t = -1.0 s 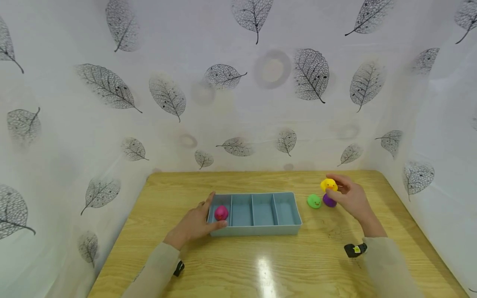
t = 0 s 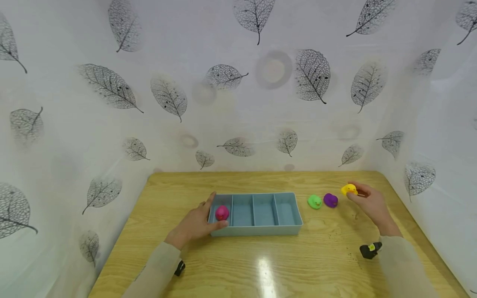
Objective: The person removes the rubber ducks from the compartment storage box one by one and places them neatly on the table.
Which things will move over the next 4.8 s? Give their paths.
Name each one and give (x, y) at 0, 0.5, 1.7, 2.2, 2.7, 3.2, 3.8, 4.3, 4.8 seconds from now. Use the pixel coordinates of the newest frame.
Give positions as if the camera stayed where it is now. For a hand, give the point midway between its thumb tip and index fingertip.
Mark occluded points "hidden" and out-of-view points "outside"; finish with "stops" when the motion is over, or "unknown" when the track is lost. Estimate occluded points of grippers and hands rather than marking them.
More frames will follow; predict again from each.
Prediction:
right hand: (348, 188) (350, 191) (346, 198) (346, 198) (348, 195) (346, 179) (306, 178) (274, 188) (247, 199)

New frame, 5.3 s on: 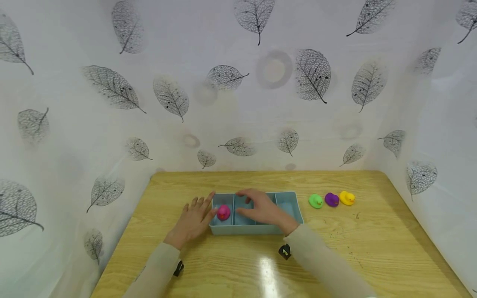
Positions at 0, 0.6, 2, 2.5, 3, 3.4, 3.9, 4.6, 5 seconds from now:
pink rubber duck: (223, 213) (223, 213) (222, 212) (222, 211) (224, 211) (224, 210) (227, 209) (240, 201) (249, 197)
right hand: (235, 202) (225, 208) (221, 211) (220, 211) (220, 211) (221, 210) (224, 209) (237, 202) (248, 198)

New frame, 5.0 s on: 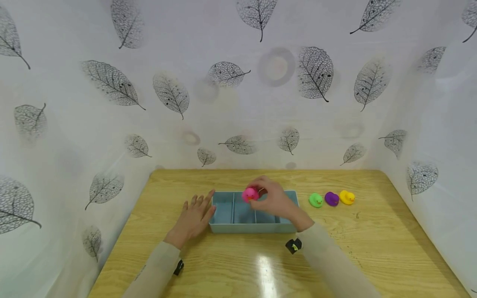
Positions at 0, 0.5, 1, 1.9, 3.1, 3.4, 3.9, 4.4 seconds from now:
pink rubber duck: (250, 195) (270, 192) (297, 191) (335, 192) (366, 195) (365, 196) (362, 196) (360, 195)
right hand: (248, 197) (268, 194) (295, 191) (333, 192) (365, 194) stops

